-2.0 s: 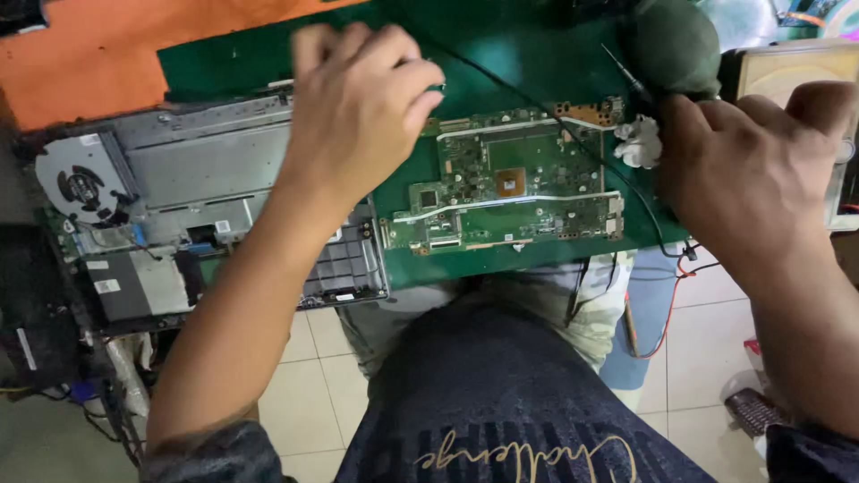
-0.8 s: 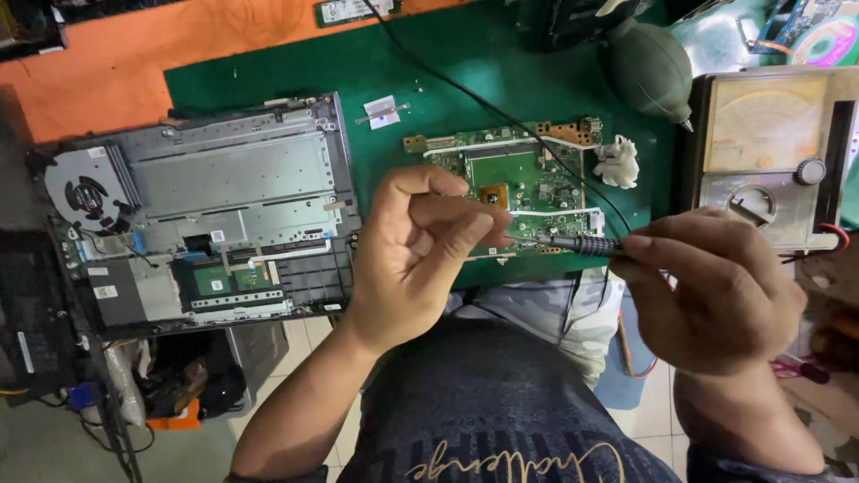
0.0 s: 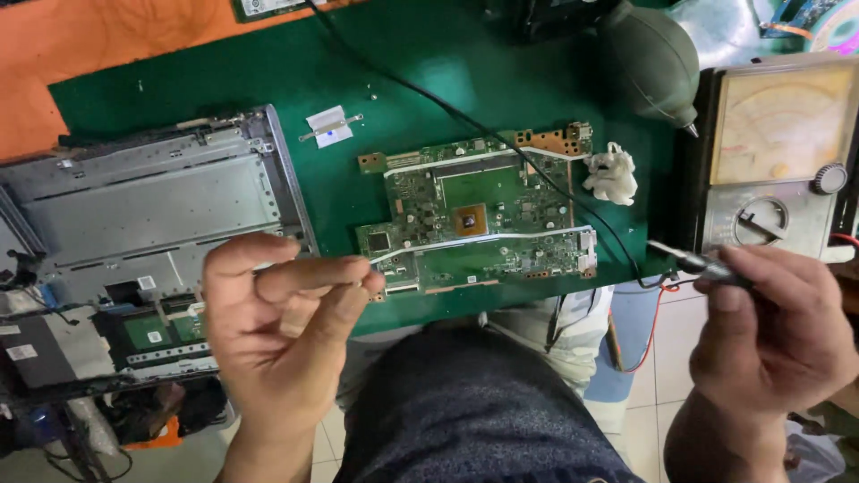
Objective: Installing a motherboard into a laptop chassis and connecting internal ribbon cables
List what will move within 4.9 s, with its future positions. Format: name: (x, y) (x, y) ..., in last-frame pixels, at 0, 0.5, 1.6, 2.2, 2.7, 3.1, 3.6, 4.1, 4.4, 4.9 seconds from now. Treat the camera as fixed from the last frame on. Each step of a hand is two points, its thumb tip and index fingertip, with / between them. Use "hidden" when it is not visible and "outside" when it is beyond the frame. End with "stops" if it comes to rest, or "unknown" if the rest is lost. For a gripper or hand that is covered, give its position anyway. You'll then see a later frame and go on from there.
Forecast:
precision screwdriver: (711, 270) (578, 290) (578, 282) (672, 274) (662, 271) (653, 267) (652, 267) (653, 266) (665, 264) (677, 264)
tiny screw: (360, 283) hidden (501, 272) (630, 259) (612, 255) (599, 249) (600, 250) (600, 249) (619, 246) (630, 240)
left hand: (349, 293)/(292, 253) (442, 272)/(422, 220) (520, 323)/(498, 243) (486, 242)/(467, 201) (476, 232)/(463, 213) (475, 229)/(463, 213) (474, 229)/(461, 213) (475, 233)/(462, 211) (409, 211)/(389, 181) (336, 159)/(331, 112)
right hand: (732, 282)/(738, 256) (593, 300)/(602, 287) (609, 296)/(598, 267) (702, 291)/(686, 258) (689, 287)/(676, 254) (681, 282)/(671, 251) (681, 285)/(670, 252) (685, 286)/(669, 253) (696, 286)/(684, 252) (707, 287)/(692, 253)

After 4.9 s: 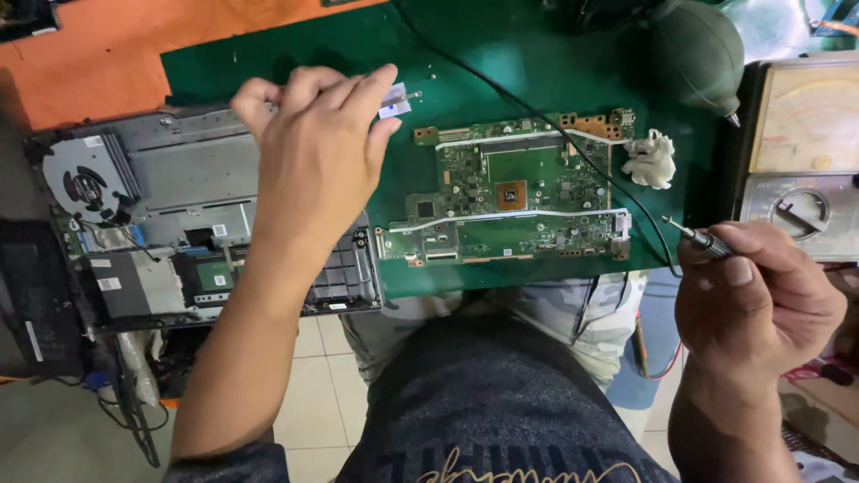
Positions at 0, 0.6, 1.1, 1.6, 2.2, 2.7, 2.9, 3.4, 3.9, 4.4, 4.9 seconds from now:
precision screwdriver: (711, 243) (742, 241) (738, 245) (735, 244) (730, 245) (730, 244) (729, 244) (711, 243) (630, 215) (605, 202) (598, 200)
small metal heat plate with bracket: (393, 101) (511, 203) (507, 195) stops
tiny screw: (664, 219) (699, 213) (691, 217) (689, 219) (682, 219) (681, 220) (680, 220) (632, 210) hidden hidden hidden
left hand: (390, 125)/(391, 79) (506, 227)/(514, 192) (497, 212)/(508, 179) (500, 208)/(512, 170) (505, 206)/(520, 172) (507, 206)/(523, 172) (506, 205)/(524, 174) (504, 208)/(522, 172) (497, 203)/(519, 168) stops
right hand: (741, 264)/(727, 234) (771, 263)/(768, 235) (767, 263)/(758, 234) (763, 261)/(755, 232) (755, 260)/(750, 230) (752, 261)/(748, 232) (752, 259)/(749, 232) (734, 256)/(738, 231) (651, 223)/(650, 205) (630, 213)/(622, 198) (619, 210)/(612, 195)

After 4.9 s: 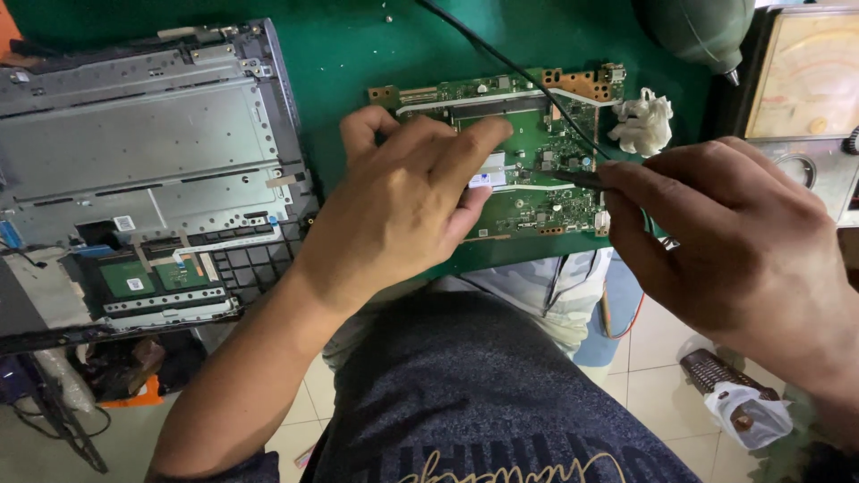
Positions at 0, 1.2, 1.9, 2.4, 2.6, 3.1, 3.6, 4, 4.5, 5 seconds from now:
precision screwdriver: (588, 178) (577, 176) (563, 171) (558, 170) (556, 168) (604, 170) (596, 164) (547, 164) (549, 163) (559, 160)
right hand: (610, 190)/(604, 173) (601, 189)/(588, 166) (591, 169)/(575, 170) (565, 152)/(608, 193) (559, 150)/(608, 185) (554, 160)/(578, 177) (576, 136)/(579, 163) (593, 148)/(612, 176) (597, 167)/(608, 165) (607, 167)/(618, 173)

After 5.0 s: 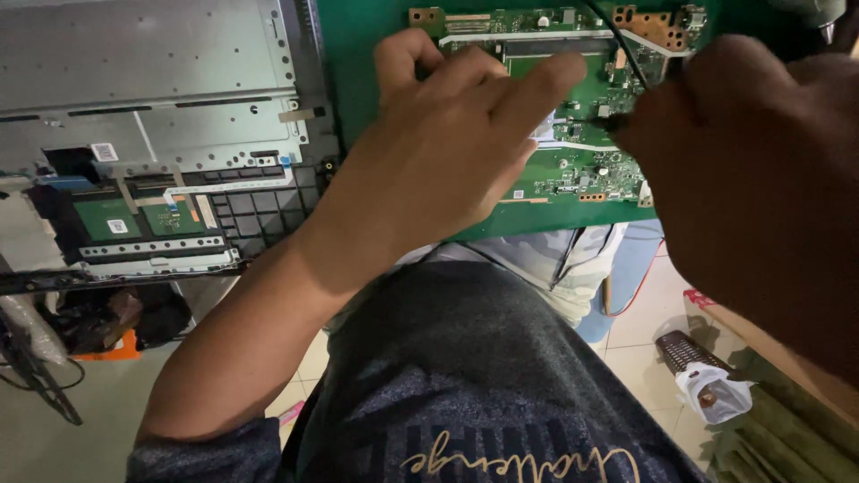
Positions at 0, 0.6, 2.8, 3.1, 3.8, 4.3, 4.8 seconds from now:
precision screwdriver: (609, 123) (613, 123) (585, 318) (586, 328) (561, 320) (556, 317) (672, 267)
left hand: (520, 136)/(579, 77) (538, 138)/(581, 81) unknown
right hand: (665, 134)/(676, 142) (707, 148)/(693, 159) (614, 329)/(602, 302) (600, 337)/(598, 311) (575, 330)/(570, 302) (571, 327)/(563, 302) (656, 284)/(672, 246)

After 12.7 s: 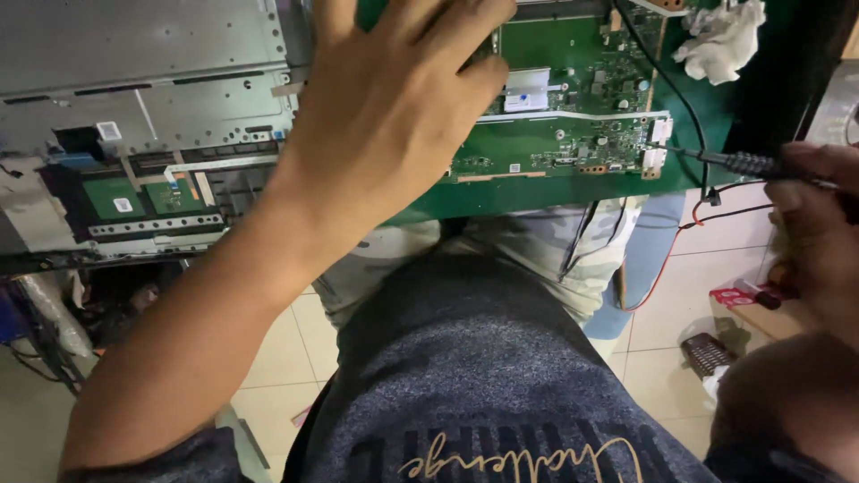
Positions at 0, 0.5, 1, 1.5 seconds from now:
precision screwdriver: (754, 165) (713, 180) (620, 143) (608, 147)
left hand: (482, 63)/(465, 88) (460, 72)/(462, 66) (496, 117)/(481, 36) (505, 110)/(488, 40)
right hand: (780, 194)/(792, 153) (736, 191)/(751, 161) (642, 149)/(674, 141) (632, 167)/(644, 134)

